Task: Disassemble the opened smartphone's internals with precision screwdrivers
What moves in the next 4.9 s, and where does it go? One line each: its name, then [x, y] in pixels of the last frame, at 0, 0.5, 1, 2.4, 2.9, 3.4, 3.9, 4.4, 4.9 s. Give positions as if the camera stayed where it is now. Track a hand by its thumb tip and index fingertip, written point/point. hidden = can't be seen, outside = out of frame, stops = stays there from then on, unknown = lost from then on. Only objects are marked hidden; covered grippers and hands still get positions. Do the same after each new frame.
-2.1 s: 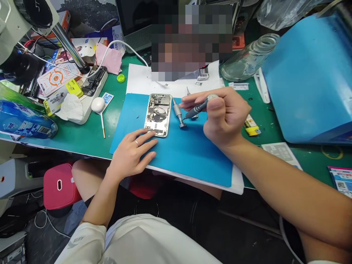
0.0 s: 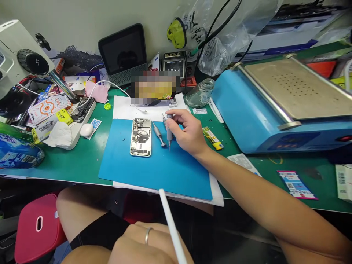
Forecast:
gray precision screwdriver: [169, 131] [178, 130] [171, 131] stops
slim white cigarette: hidden [180, 238] [171, 255] outside outside hidden hidden hidden hidden
yellow lighter: [212, 138] [212, 138] [212, 138] [235, 188] [193, 204] [167, 252] outside outside outside
right hand: [167, 121]/[164, 115] [172, 118]/[169, 115] [267, 149]/[257, 144] [236, 179]/[228, 176] [197, 197]/[192, 194] [163, 252]/[148, 237] [125, 246]/outside [125, 260]/outside [126, 254]/outside

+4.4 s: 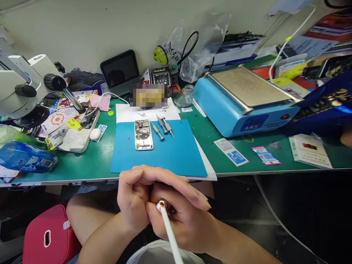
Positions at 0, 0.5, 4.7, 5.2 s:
slim white cigarette: [171, 235] [168, 228] hidden [113, 155]
yellow lighter: [163, 206] [162, 204] [204, 136] [207, 136]
right hand: [151, 204]/[162, 215] [150, 202]/[164, 213] [201, 137]/[200, 129] [173, 123]/[173, 125]

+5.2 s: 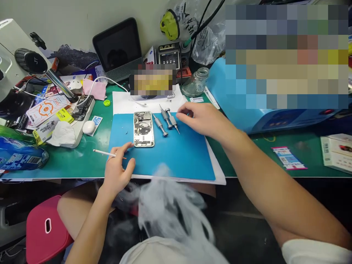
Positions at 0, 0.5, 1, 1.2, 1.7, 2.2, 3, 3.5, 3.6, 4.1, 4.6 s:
gray precision screwdriver: [173, 121] [174, 122] [171, 118] [170, 116] [177, 114] [182, 118] [174, 118] [165, 128] [161, 130] stops
slim white cigarette: [107, 153] [109, 153] [109, 153] [108, 153] [108, 153] [108, 153] [109, 154] [110, 152] [114, 150] [123, 149] [121, 151]
left hand: [132, 158]/[133, 144] [133, 156]/[134, 144] [133, 156]/[134, 144] [132, 155]/[133, 144] [132, 155]/[133, 144] [133, 154]/[133, 143] [133, 156]/[135, 146] [137, 156]/[138, 145] [140, 155]/[141, 143] [144, 159]/[146, 142] [142, 159]/[144, 143]
right hand: [178, 116]/[178, 118] [174, 116]/[173, 114] [168, 121]/[164, 109] [168, 119]/[165, 117] [171, 116]/[173, 118] [174, 118]/[174, 118] [169, 126]/[173, 106] [164, 134]/[164, 120] [160, 137]/[160, 123] [158, 137]/[157, 123] [158, 136]/[157, 121]

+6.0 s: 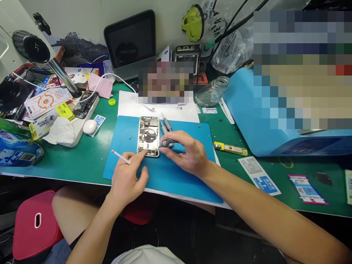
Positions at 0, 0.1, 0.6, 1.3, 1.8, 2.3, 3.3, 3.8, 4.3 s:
left hand: [143, 166]/[148, 150] [143, 166]/[148, 150] [143, 165]/[142, 140] [143, 165]/[144, 141] stops

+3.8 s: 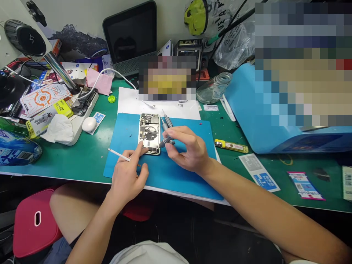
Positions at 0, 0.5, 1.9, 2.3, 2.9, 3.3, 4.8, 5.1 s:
right hand: [164, 144]/[166, 134] [162, 145]/[166, 133] [161, 144]/[166, 131] [160, 146]/[164, 133] [162, 144]/[165, 130] [163, 144]/[168, 127] [164, 146]/[173, 130] [160, 148]/[167, 133]

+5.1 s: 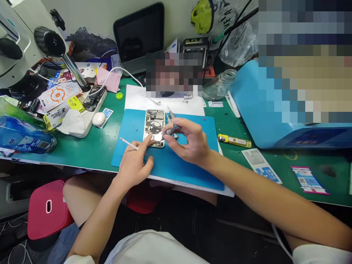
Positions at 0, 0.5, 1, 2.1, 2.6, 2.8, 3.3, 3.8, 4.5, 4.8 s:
gray precision screwdriver: [171, 131] [167, 130] [163, 133] [161, 134] [163, 134] [162, 135] [162, 136] [161, 136] [166, 133] [164, 134]
right hand: [166, 137]/[172, 120] [162, 138]/[167, 122] [160, 140]/[165, 123] [159, 142]/[162, 127] [161, 140]/[163, 129] [158, 143]/[162, 133] [159, 141]/[160, 131] [161, 141]/[161, 128] [162, 139]/[165, 125] [161, 139]/[163, 126]

